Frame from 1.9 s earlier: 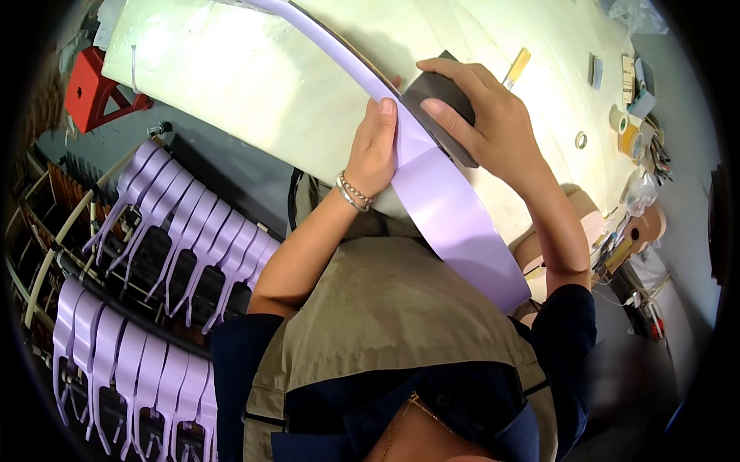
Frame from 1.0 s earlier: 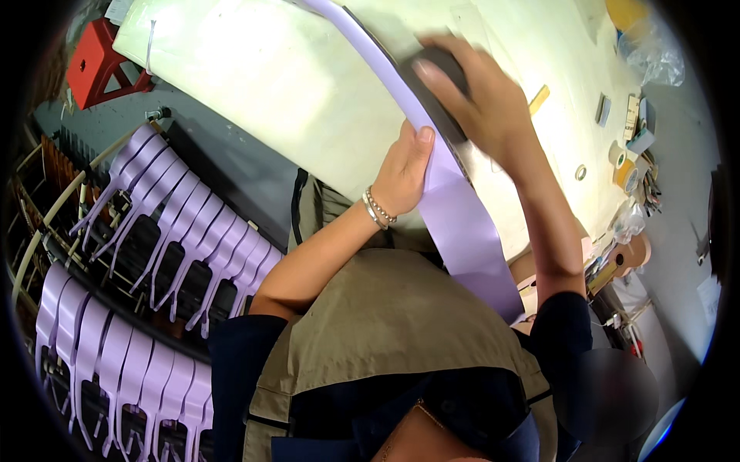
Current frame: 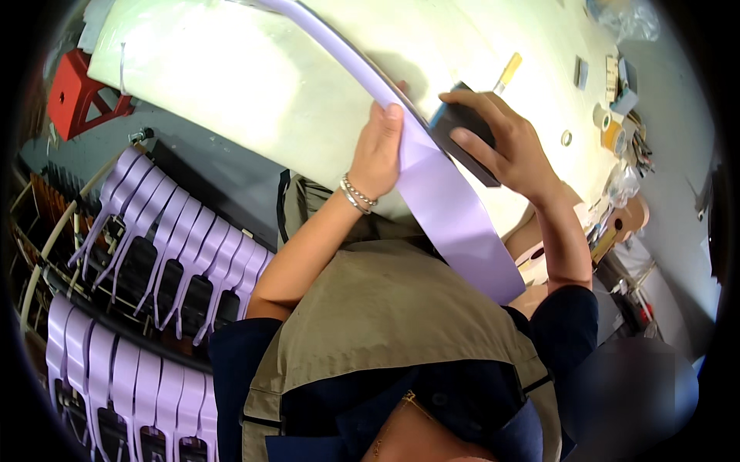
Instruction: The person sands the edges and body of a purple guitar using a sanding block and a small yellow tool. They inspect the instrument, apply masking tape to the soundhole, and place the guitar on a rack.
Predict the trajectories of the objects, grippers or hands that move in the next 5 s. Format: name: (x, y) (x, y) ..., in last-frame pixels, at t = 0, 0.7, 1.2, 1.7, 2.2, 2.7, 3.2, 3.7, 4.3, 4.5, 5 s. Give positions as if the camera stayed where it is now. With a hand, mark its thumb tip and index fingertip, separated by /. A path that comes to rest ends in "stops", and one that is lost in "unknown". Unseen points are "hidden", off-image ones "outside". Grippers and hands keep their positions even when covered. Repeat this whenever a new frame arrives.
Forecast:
purple guitar: (428, 179) (418, 181) hidden outside (359, 22) (337, 21) (339, 30) (350, 36) (354, 42) stops
dark sanding block with blue edge: (465, 131) (478, 95) (551, 226) (480, 237) (485, 216) (499, 176) stops
small yellow-handled knife: (509, 73) (509, 73) (509, 73) (509, 73) (509, 73) (509, 73) (510, 61) (475, 51) (473, 50) (475, 59) (471, 68)
right hand: (457, 133)/(453, 100) (463, 75)/(460, 44) (558, 204)/(556, 179) (488, 222)/(489, 206) (490, 196)/(497, 178) (510, 128)/(520, 120) (508, 67)/(505, 69) (440, 59)/(440, 45) (434, 56)/(436, 46) (437, 66)/(436, 56) (439, 74)/(435, 61)

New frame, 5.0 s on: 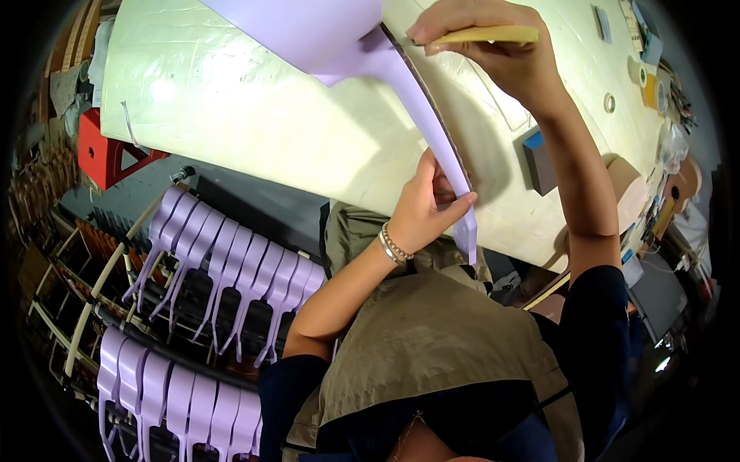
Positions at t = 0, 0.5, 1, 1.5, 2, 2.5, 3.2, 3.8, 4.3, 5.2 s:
purple guitar: (345, 44) (334, 41) (326, 43) (323, 37) (310, 29) (412, 72) (359, 44) (349, 41) (343, 33) (349, 37)
dark sanding block with blue edge: (540, 162) (540, 162) (540, 162) (540, 162) (540, 162) (536, 157) (491, 177) (465, 101) (438, 64) (484, 153)
small yellow-handled knife: (476, 36) (499, 113) (514, 178) (517, 207) (556, 148) (549, 61) stops
left hand: (471, 198)/(441, 134) (466, 197)/(438, 135) (469, 201)/(438, 139) (470, 199)/(433, 132) (468, 197)/(435, 133) (416, 83)/(378, 39) outside outside outside outside
right hand: (438, 51)/(426, 36) (469, 116)/(463, 104) (491, 177)/(487, 168) (498, 208)/(496, 199) (529, 151)/(521, 149) (526, 178)/(547, 138) (480, 197)/(498, 160) (450, 119)/(466, 74) (418, 58)/(435, 14) (475, 162)/(484, 119)

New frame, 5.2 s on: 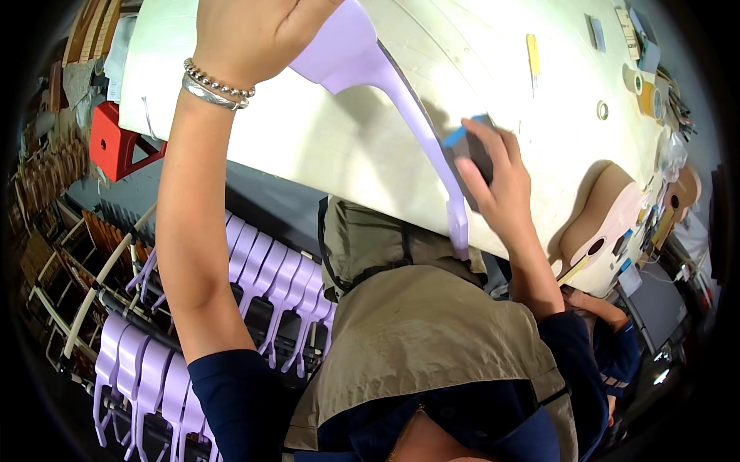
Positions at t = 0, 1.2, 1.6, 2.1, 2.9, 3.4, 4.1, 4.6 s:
purple guitar: (345, 52) (327, 46) outside (215, 95) (77, 350) (83, 347) (87, 338) (92, 344)
dark sanding block with blue edge: (471, 156) (489, 199) (523, 177) stops
left hand: outside outside (407, 72)/(439, 46) (350, 196)/(361, 188) (63, 390)/(63, 389) (71, 390)/(72, 391) (76, 380)/(83, 396) (84, 390)/(98, 412)
right hand: (458, 162)/(469, 124) (483, 213)/(493, 182) (438, 169)/(449, 121) (514, 190)/(445, 225) (161, 124)/(152, 132) (158, 102)/(153, 104) (162, 102)/(159, 99) (182, 95)/(176, 92)

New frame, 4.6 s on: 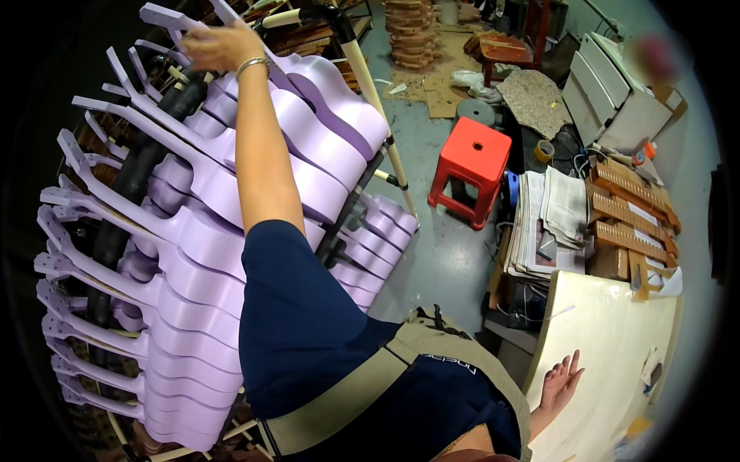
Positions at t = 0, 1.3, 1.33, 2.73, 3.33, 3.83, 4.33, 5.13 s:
purple guitar with taped fretboard: (295, 118) (551, 354) (550, 356) (554, 361) (576, 351) (563, 384) (558, 399) (564, 412)
left hand: (240, 18)/(195, 28) (590, 363)/(596, 359) (589, 368)/(595, 365) (606, 384)/(611, 369) (620, 363)/(620, 358) (620, 420)/(628, 403) (614, 440)/(640, 410) outside/(637, 429)
right hand: (583, 368)/(578, 349) (553, 451)/(556, 431) (552, 455)/(556, 435) outside/(549, 445) outside/(549, 457) outside/(540, 458) outside/(537, 458) (531, 460)/outside

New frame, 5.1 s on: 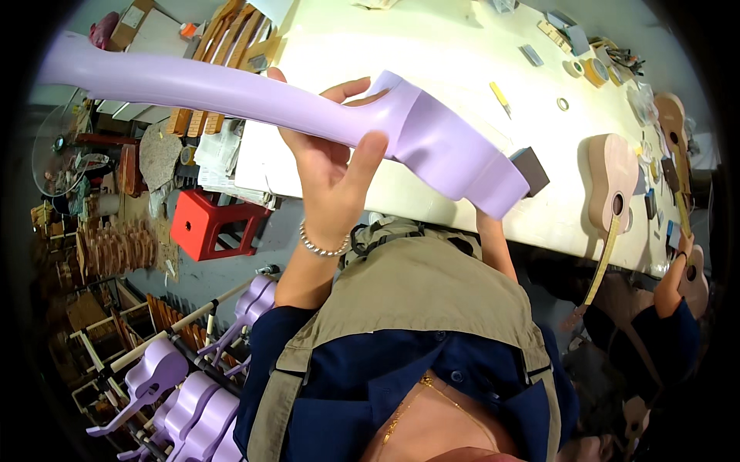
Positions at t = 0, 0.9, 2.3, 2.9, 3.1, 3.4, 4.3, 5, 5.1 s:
purple guitar with taped fretboard: (414, 125) (391, 117) (313, 192) (343, 183) (396, 159) (430, 147) (333, 148) (348, 151) (352, 151)
left hand: (380, 128)/(282, 71) (316, 98)/(281, 77) (246, 208)/(253, 197) (264, 163)/(242, 142) (337, 148)/(303, 91) (405, 120)/(361, 59) (251, 143)/(273, 135) (266, 141)/(285, 126) (270, 142)/(287, 128)
right hand: (472, 170)/(490, 152) (455, 187)/(470, 165) (444, 174)/(442, 123) (447, 188)/(476, 133) (455, 181)/(478, 127) (436, 192)/(474, 118) (498, 163)/(460, 148) (467, 151)/(473, 145) (479, 145)/(474, 144)

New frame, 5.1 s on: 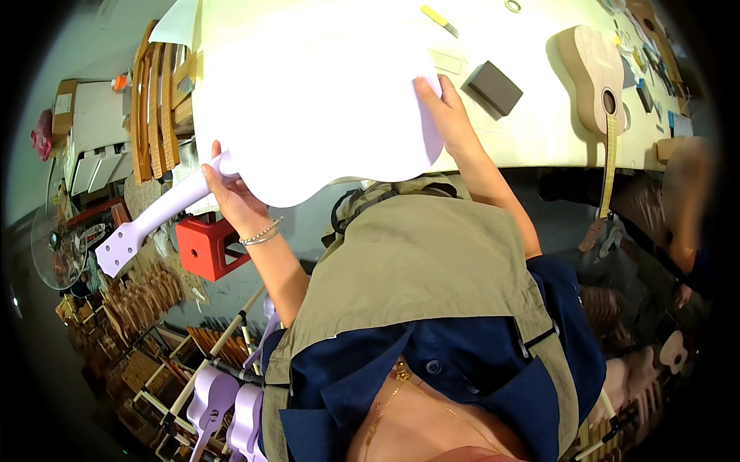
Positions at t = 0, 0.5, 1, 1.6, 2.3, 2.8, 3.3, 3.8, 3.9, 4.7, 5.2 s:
purple guitar with taped fretboard: (283, 139) (282, 127) (288, 128) (312, 132) (308, 134) (306, 127) (336, 125) (354, 131) (374, 136) (498, 253) (525, 296)
left hand: (203, 168)/(219, 142) (202, 163)/(222, 138) (201, 157)/(221, 131) (232, 154)/(248, 131) (225, 158)/(241, 137) (219, 155)/(239, 132) (232, 142)/(252, 115) (259, 136)/(284, 121) (276, 136)/(307, 123) (455, 217)/(468, 224) (503, 269)/(510, 273)
right hand: (419, 79)/(419, 79) (468, 72)/(424, 74) (483, 74)/(430, 70) (327, 136)/(320, 75) (481, 77)/(435, 73) (488, 73)/(438, 67) (500, 90)/(456, 80) (552, 116)/(496, 81) (575, 145)/(523, 102) (560, 337)/(563, 321) (564, 363)/(568, 350)

